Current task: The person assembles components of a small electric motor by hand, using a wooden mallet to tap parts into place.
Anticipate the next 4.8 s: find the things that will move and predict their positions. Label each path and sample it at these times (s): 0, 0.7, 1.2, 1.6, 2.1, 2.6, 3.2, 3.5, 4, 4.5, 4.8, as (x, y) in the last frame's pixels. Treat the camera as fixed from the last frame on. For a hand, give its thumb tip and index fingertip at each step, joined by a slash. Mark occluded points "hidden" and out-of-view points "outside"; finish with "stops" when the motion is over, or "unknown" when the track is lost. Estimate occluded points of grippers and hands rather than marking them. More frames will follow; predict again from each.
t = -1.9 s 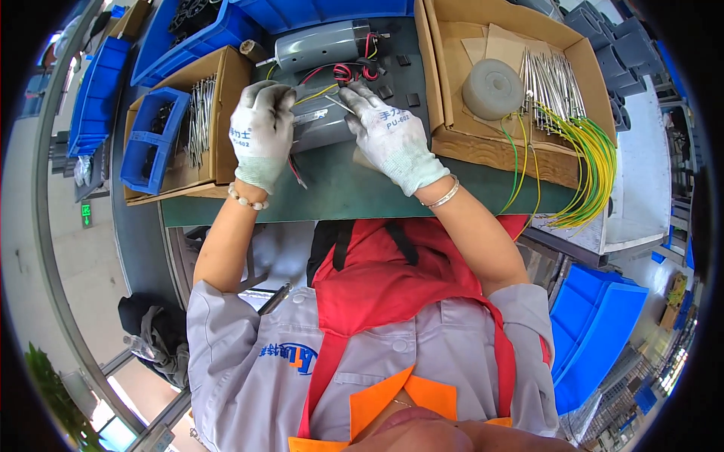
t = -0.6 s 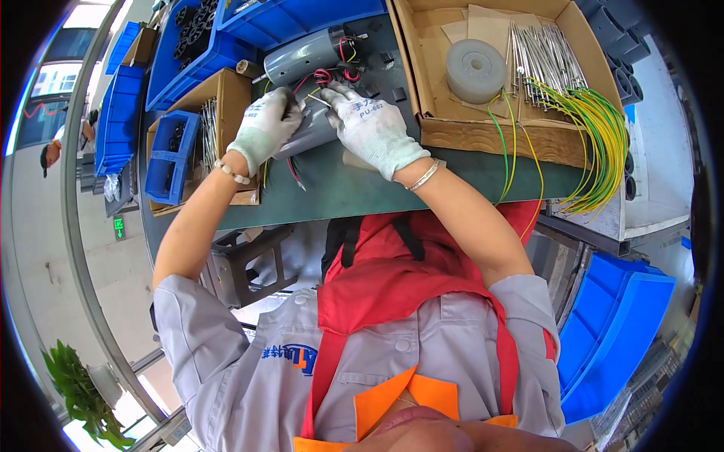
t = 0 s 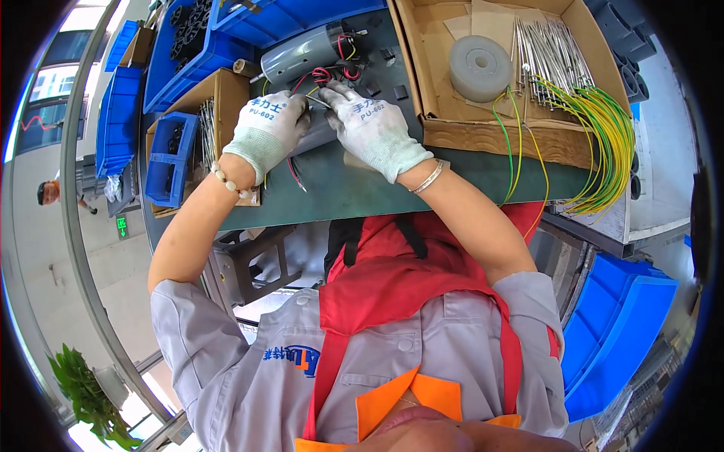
metal T-handle wrench: (327, 104) (325, 103) (325, 103) (325, 104) (324, 103) (327, 105) (353, 96) (357, 85) (362, 80) (370, 82) (368, 78)
grey motor with coiled red lead: (315, 127) (306, 127) (304, 128) (303, 129) (306, 127) (302, 127) (315, 125) (320, 118) (328, 111) stops
small silvery-white piece: hidden (295, 114) (295, 113) (288, 115) (280, 118) (273, 121) (272, 232) hidden hidden hidden hidden
left hand: (302, 120)/(294, 114) (288, 105)/(285, 110) (287, 105)/(295, 111) (301, 113)/(298, 108) (300, 113)/(290, 112) (262, 123)/(257, 122) (263, 232)/(267, 232) (286, 235)/(288, 232) (311, 172)/(316, 171) (316, 194)/(322, 191) (294, 248)/(302, 237)
right hand: (333, 116)/(327, 94) (330, 115)/(327, 94) (332, 117)/(326, 95) (330, 116)/(327, 96) (330, 115)/(326, 97) (333, 117)/(327, 96) (357, 108)/(340, 84) (356, 99)/(342, 76) (362, 94)/(358, 68) (371, 93)/(365, 68) (364, 87)/(359, 64)

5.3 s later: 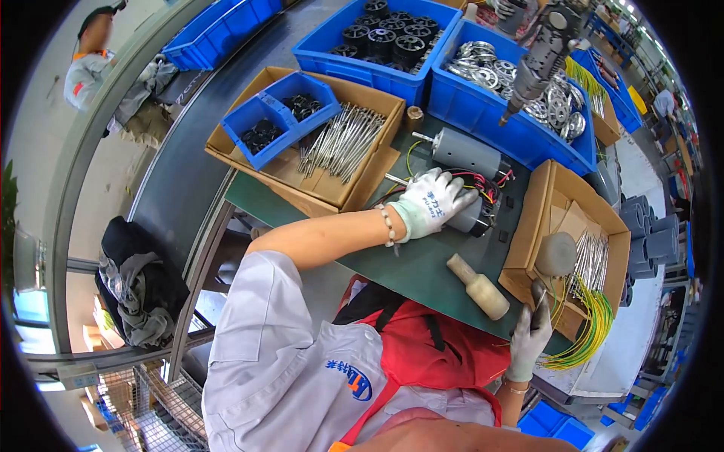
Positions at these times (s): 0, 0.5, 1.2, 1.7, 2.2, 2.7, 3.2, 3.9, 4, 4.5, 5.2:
wooden mallet: (480, 288) (480, 288) (480, 288) (480, 288) (480, 288) (480, 288) (480, 288) (480, 288) (480, 288) (463, 309) (454, 333)
metal T-handle wrench: (537, 303) (526, 301) (488, 235) (429, 250) (439, 249) (436, 225) (374, 256) (354, 220) (352, 216) (436, 216) (422, 272)
grey motor with long red lead: hidden hidden (630, 188) (591, 172) (627, 172) (632, 181) (464, 227) (425, 228) (433, 230) stops
grey motor with coiled red lead: (455, 209) (466, 202) (453, 192) stops
perforated metal disc: hidden hidden (617, 157) (585, 160) (626, 135) (633, 113) (526, 178) (495, 243) stops
left hand: (442, 224)/(472, 189) (462, 221)/(483, 189) (491, 250)/(488, 257) (432, 249)/(430, 253) (440, 254)/(440, 252) (436, 236)/(441, 241) (367, 257)/(383, 265) (351, 226)/(360, 229) (356, 218)/(367, 216) (438, 219)/(445, 216) (421, 300)/(426, 287)
right hand: (527, 308)/(537, 286) (528, 301)/(522, 283) (569, 227)/(573, 202) (587, 190)/(598, 169) (618, 168)/(639, 161) (623, 179)/(640, 147) (474, 232)/(482, 201) (456, 242)/(443, 234) (471, 275)/(455, 256) (451, 320)/(462, 292) (441, 337)/(448, 319)

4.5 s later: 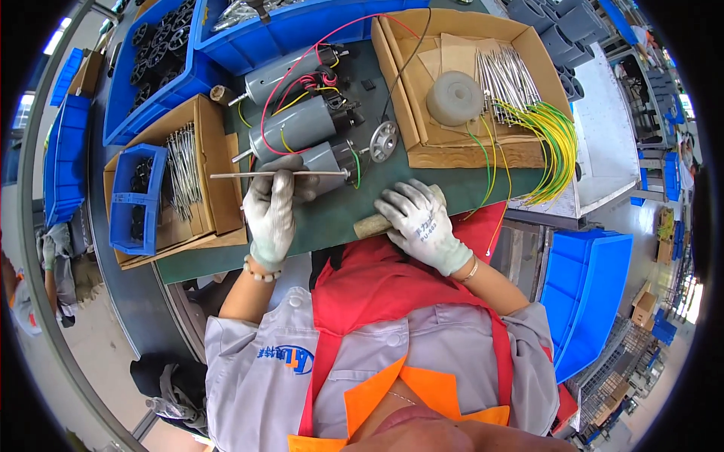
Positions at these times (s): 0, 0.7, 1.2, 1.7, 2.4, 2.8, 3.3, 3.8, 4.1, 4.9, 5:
wooden mallet: (396, 216) (396, 250) (444, 216) (402, 187) (385, 177) (392, 170) (429, 165) (429, 222) (433, 167) (252, 176) (166, 168)
metal T-handle wrench: (281, 174) (311, 229) (269, 187) (215, 210) (249, 202) (252, 210) (263, 150) (282, 151) (284, 147) (305, 155) (308, 151)
grey motor with long red lead: (316, 171) (316, 171) (316, 171) (316, 171) (314, 185) (313, 194) (311, 184) stops
left hand: (281, 177)/(293, 163) (330, 253)/(328, 237) (287, 195)/(289, 183) (211, 209)/(232, 188) (251, 202)/(262, 195) (249, 210)/(261, 198) (274, 153)/(282, 143) (295, 153)/(304, 141) (298, 150)/(306, 137) (321, 159)/(321, 155) (317, 157)/(319, 158)
right hand: (394, 232)/(381, 204) (384, 265)/(380, 242) (456, 200)/(413, 185) (384, 207)/(385, 161) (370, 188)/(375, 158) (374, 183)/(376, 150) (423, 174)/(410, 137) (419, 277)/(420, 194) (433, 237)/(423, 153) (249, 203)/(193, 180) (206, 211)/(149, 194)

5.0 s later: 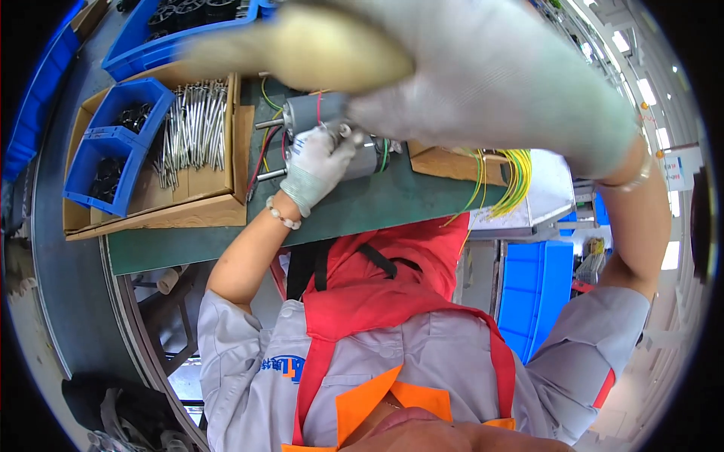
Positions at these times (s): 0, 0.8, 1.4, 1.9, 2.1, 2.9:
wooden mallet: (305, 51) (351, 95) (365, 107) (373, 73) (373, 85) (300, 98)
metal T-handle wrench: (345, 132) (329, 129) (345, 132) (329, 112) (328, 113) hidden
left hand: (356, 137)/(350, 142) (355, 132)/(350, 126) (359, 141)/(354, 140) (338, 125)/(344, 124) (349, 119)/(349, 122) (330, 144)/(328, 137)
right hand: (379, 98)/(323, 46) (398, 106)/(390, 56) (395, 111)/(367, 65) (402, 121)/(390, 65) (410, 117)/(392, 76) (374, 146)/(332, 101)

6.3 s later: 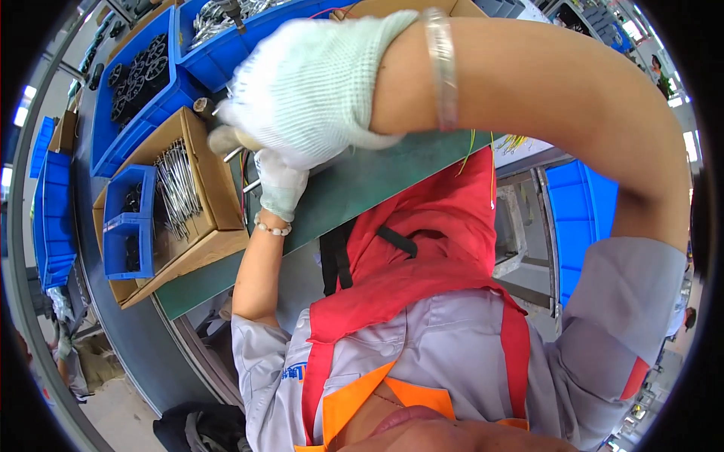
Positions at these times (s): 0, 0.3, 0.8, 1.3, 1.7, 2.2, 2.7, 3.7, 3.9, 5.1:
wooden mallet: (235, 137) (279, 123) (191, 136) (150, 163) (281, 71) (334, 143) (437, 57) outside outside (378, 123)
metal T-handle wrench: hidden (291, 141) (281, 141) (269, 140) (257, 139) (241, 158) (269, 172) (265, 181) (262, 183) (247, 237)
grey motor with long red lead: (317, 165) (317, 165) (317, 165) (317, 165) (317, 165) (304, 147) (315, 149) (308, 157) (304, 159) (317, 188)
left hand: (298, 151)/(293, 141) (306, 146)/(302, 147) (294, 149)/(288, 145) (305, 134)/(305, 128) (268, 129)/(274, 120) (232, 157)/(244, 143) (279, 172)/(252, 149) (272, 174)/(265, 161) (270, 174)/(262, 160) (238, 227)/(263, 229)
right hand: (299, 168)/(266, 128) (283, 160)/(234, 146) (256, 140)/(190, 142) (292, 148)/(252, 119) (345, 123)/(318, 68) (369, 151)/(343, 117) (442, 89)/(420, 66) outside outside (377, 144)/(363, 130)

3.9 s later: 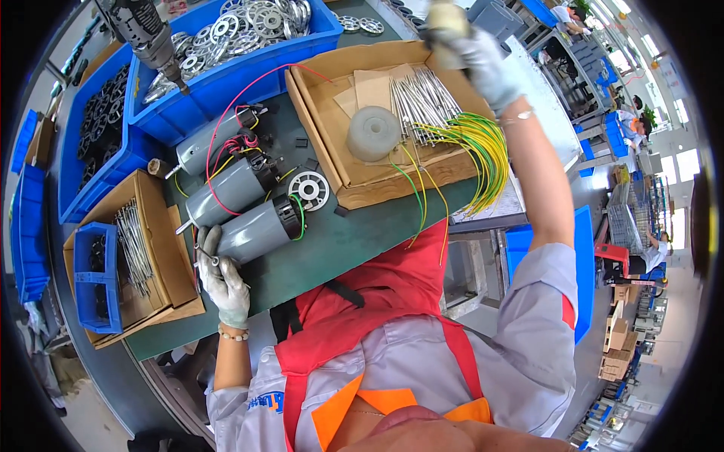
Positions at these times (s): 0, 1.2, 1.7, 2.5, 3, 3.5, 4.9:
wooden mallet: (447, 25) (326, 209) (314, 191) (342, 201) (164, 352) (182, 306) (200, 277)
metal T-handle wrench: (215, 261) (204, 307) (218, 302) (225, 245) (231, 233) (236, 222) hidden
grey motor with long red lead: (257, 232) (261, 267) (247, 249) (258, 260) stops
left hand: (221, 255)/(215, 235) (195, 299)/(218, 299) (219, 296)/(217, 275) (238, 240)/(248, 227) (251, 252)/(245, 242) (255, 227)/(251, 230) (252, 223)/(246, 212)
right hand: (440, 38)/(433, 30) (321, 236)/(313, 210) (310, 221)/(302, 186) (345, 255)/(346, 198) (219, 328)/(164, 298) (258, 322)/(219, 288) (245, 288)/(194, 271)

